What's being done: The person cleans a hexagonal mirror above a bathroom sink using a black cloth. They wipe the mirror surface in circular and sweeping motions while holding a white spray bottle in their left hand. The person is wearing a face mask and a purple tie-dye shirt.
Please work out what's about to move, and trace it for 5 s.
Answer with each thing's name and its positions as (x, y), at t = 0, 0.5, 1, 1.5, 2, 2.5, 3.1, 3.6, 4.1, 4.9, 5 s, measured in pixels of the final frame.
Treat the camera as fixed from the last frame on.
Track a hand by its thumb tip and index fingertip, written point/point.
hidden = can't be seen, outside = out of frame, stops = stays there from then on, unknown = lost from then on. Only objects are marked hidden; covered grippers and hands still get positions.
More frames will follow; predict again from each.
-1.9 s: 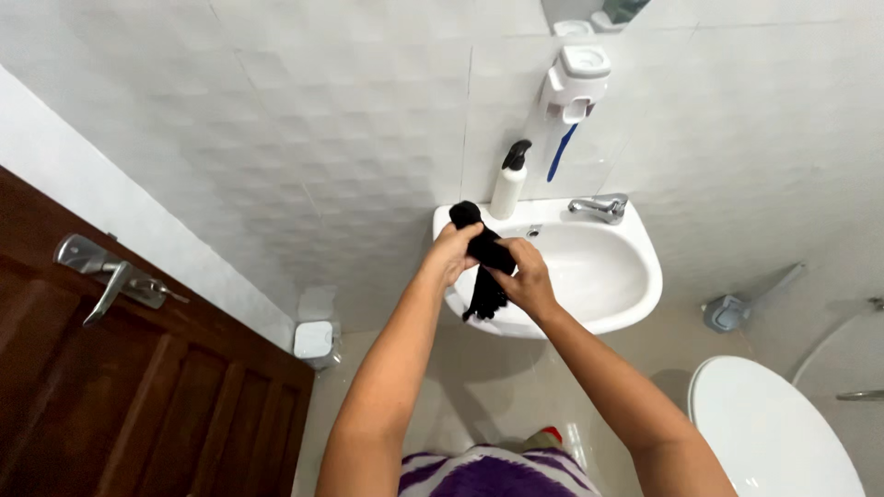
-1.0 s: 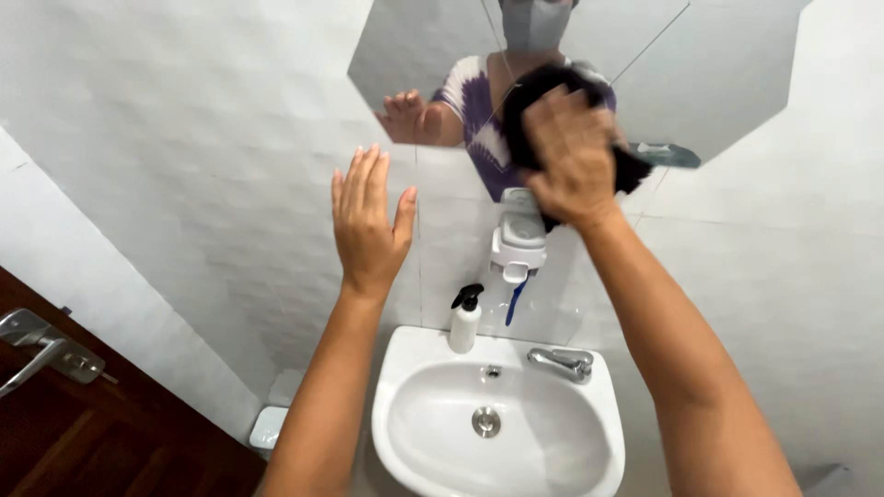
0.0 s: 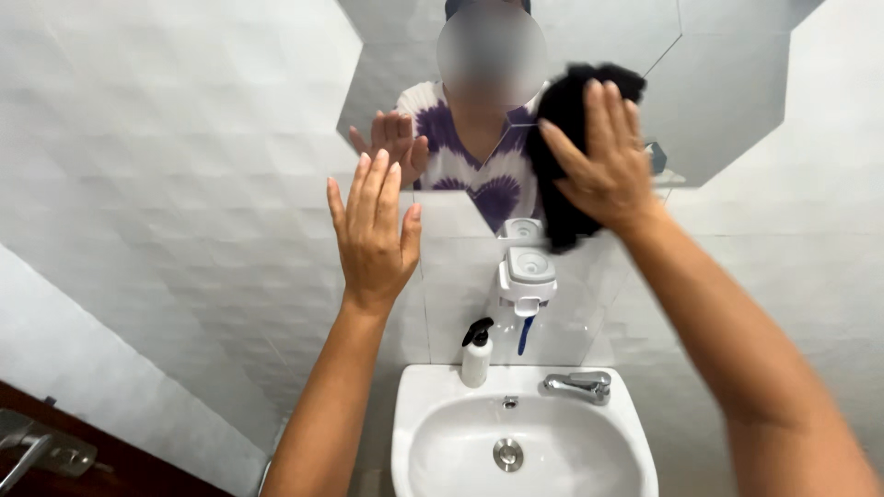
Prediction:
black cloth: (580, 149) (575, 160) (437, 183) (351, 160) (517, 31) (576, 61) (578, 59) (565, 93) (476, 87) outside outside
left hand: (416, 204)/(398, 167) (369, 172)/(350, 128) (282, 144)/(260, 98) (245, 148)/(220, 100) (318, 105)/(300, 50) (327, 94)/(312, 40) (350, 83)/(338, 25) (322, 89)/(307, 34) (316, 74)/(294, 11) outside outside
right hand: (557, 168)/(542, 133) (556, 158)/(528, 138) (422, 184)/(379, 171) (340, 166)/(292, 137) (497, 28)/outside (553, 63)/outside (574, 58)/outside (544, 72)/(543, 42) (446, 119)/(412, 44) outside outside

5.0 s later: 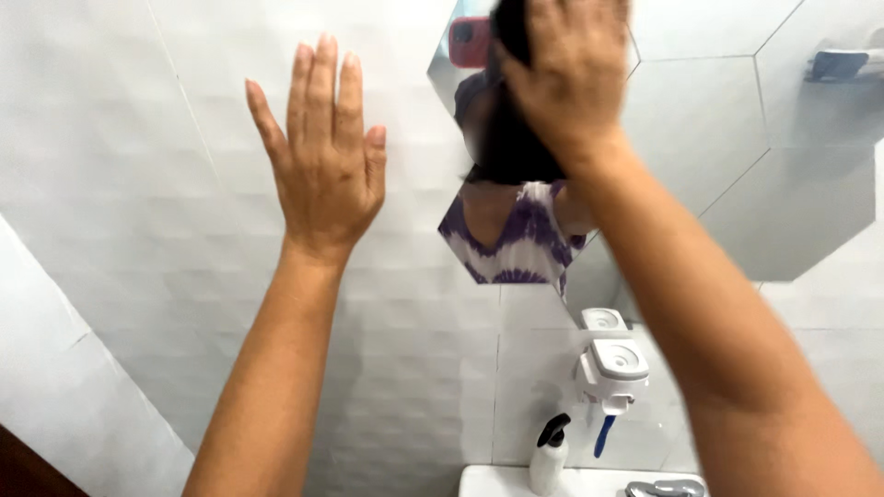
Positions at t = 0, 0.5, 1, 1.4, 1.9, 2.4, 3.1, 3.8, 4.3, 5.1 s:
black cloth: (532, 94) (676, 135) (722, 114) (764, 95) (722, 170) (603, 187) (531, 230) (611, 210) (468, 221) (623, 287)
left hand: (378, 117)/(355, 56) (478, 82)/(463, 11) (509, 33)/outside (517, 87)/(502, 11) (579, 141)/(568, 70) (489, 173)/(471, 115) (427, 199)/(411, 146) (443, 203)/(431, 152) (377, 227)/(358, 177) (456, 273)/(449, 227)
right hand: (506, 59)/outside (626, 142)/(630, 74) unknown

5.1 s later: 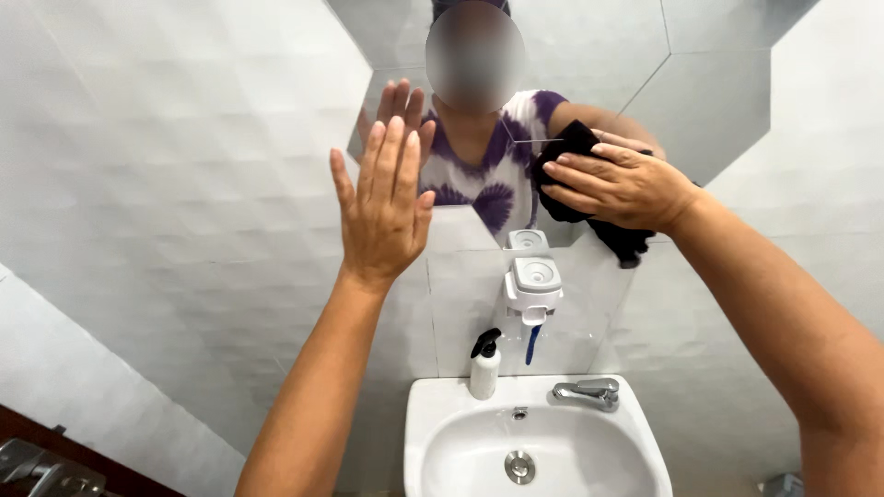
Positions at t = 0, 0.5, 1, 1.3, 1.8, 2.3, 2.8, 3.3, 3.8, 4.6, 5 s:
black cloth: (591, 188) (492, 188) (509, 211) (537, 220) (559, 161) (544, 120) (577, 134) (564, 114) (546, 104) (379, 174) (442, 87)
left hand: (427, 185)/(416, 136) (429, 184)/(412, 135) (436, 202)/(422, 155) (432, 210)/(417, 166) (429, 197)/(415, 151) (413, 190)/(396, 144) (426, 191)/(411, 145) (417, 182)/(401, 135) (344, 194)/(319, 147) (312, 171)/(280, 122) (325, 138)/(298, 86)
right hand: (572, 192)/(545, 183) (473, 196)/(448, 157) (485, 242)/(470, 186) (515, 244)/(494, 204) (533, 176)/(548, 128) (480, 167)/(524, 89) (516, 183)/(545, 113) (494, 159)/(554, 68) (481, 135)/(529, 45) (354, 193)/(338, 148) (416, 124)/(401, 53)

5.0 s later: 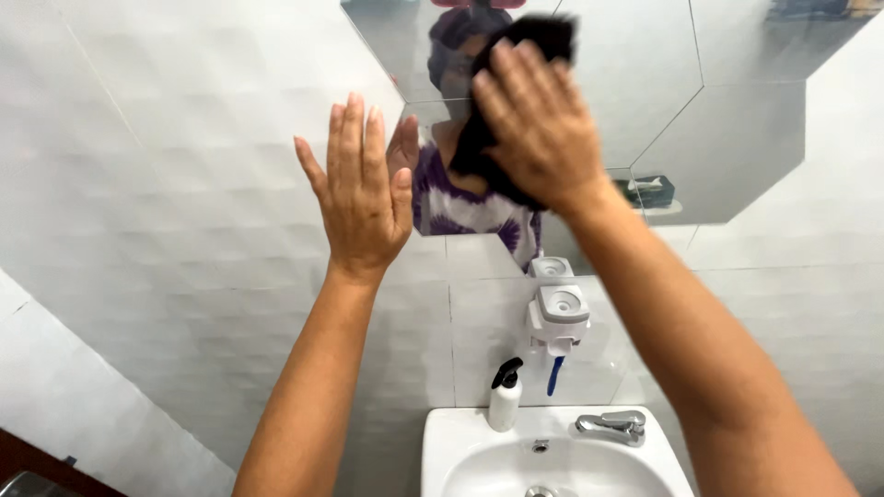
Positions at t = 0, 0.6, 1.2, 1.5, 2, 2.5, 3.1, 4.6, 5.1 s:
black cloth: (514, 113) (546, 63) (568, 87) (590, 89) (645, 151) (693, 185) (676, 236) (699, 115) (696, 167)
left hand: (399, 162)/(377, 110) (395, 125)/(374, 68) (456, 123)/(439, 62) (461, 126)/(448, 66) (545, 149)/(532, 91) (592, 202)/(586, 152) (522, 279)/(506, 238) (534, 207)/(518, 149) (502, 178)/(481, 122)
right hand: (481, 148)/(477, 79) (522, 67)/(514, 14) (532, 112)/(547, 48) (551, 115)/(558, 51) (609, 177)/(614, 131) (652, 194)/(686, 152) (646, 246)/(651, 225) (635, 120)/(672, 52) (636, 210)/(642, 155)

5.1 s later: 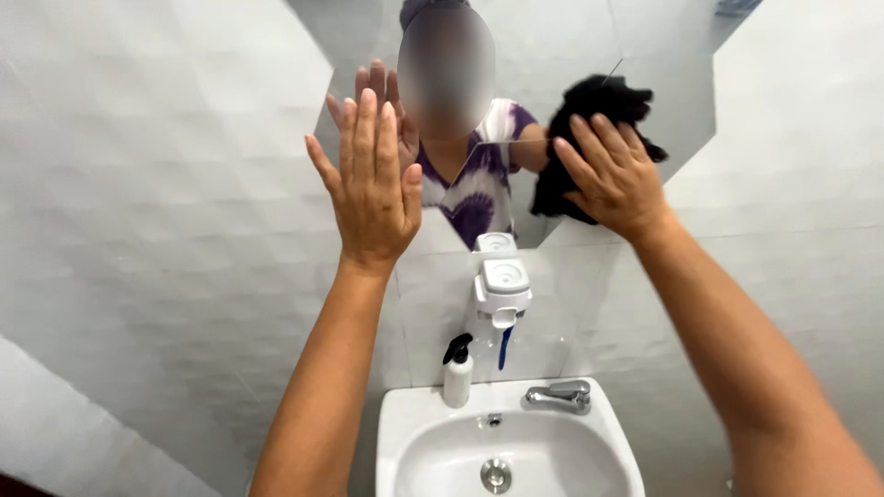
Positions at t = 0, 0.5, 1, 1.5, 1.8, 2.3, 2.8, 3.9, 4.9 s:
black cloth: (597, 149) (525, 122) (521, 199) (535, 340) (491, 378) (494, 376) (493, 384) (593, 273) (543, 132)
white spray bottle with black nozzle: (457, 374) (457, 374) (457, 374) (457, 374) (457, 374) (450, 336) (454, 348) (502, 338) (365, 209)
left hand: (412, 162)/(388, 109) (386, 201)/(360, 152) (435, 246)/(418, 202) (440, 350)/(422, 314) (457, 367)/(425, 336) (468, 345)/(433, 326) (467, 352)/(425, 326) (516, 291)/(470, 234) (399, 205)/(358, 156)
right hand: (551, 191)/(549, 139) (474, 165)/(490, 101) (513, 203)/(493, 183) (532, 335)/(535, 310) (490, 391)/(489, 358) (490, 393)/(496, 358) (496, 399)/(490, 368) (598, 260)/(606, 240) (504, 160)/(525, 104)

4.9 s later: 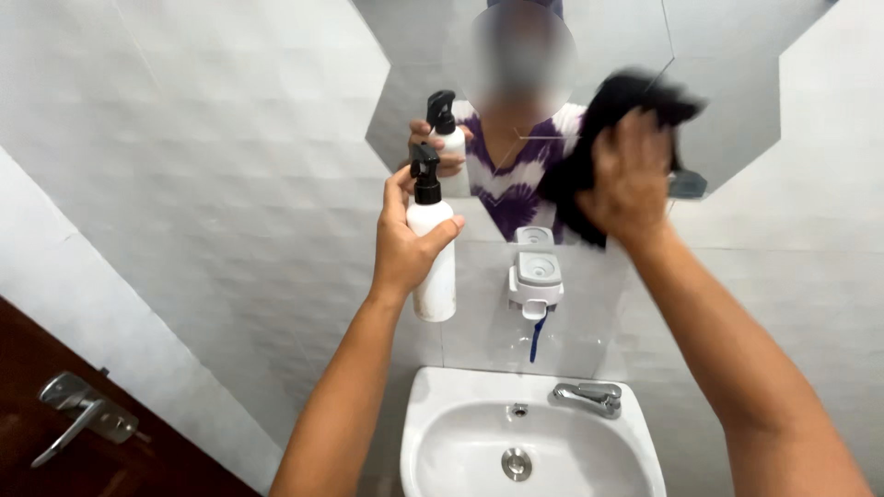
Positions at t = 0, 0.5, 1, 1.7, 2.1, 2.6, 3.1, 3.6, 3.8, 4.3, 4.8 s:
black cloth: (612, 155) (629, 54) (608, 57) (452, 76) (522, 121) (540, 139) (668, 71) (563, 103) outside (580, 100) outside
white spray bottle with black nozzle: (432, 242) (449, 203) (381, 205) (306, 195) (317, 177) (411, 161) (462, 157) (368, 128) (368, 112) (395, 81) (282, 101)
left hand: (460, 222)/(424, 171) (486, 193)/(455, 133) (430, 193)/(398, 134) (352, 189)/(314, 133) (367, 183)/(338, 115) (447, 142)/(437, 93) (505, 108)/(498, 78) (388, 98)/(383, 50) (383, 83)/(377, 33) (436, 31)/(435, 17) (313, 58)/(295, 19)
right hand: (567, 179)/(596, 125) (556, 79)/(595, 4) (522, 102)/(589, 13) (405, 116)/(417, 47) (495, 145)/(492, 109) (512, 170)/(509, 115) (593, 76)/(682, 5) (519, 134)/(525, 65) (560, 9)/outside (531, 133)/(554, 62) (353, 26)/outside

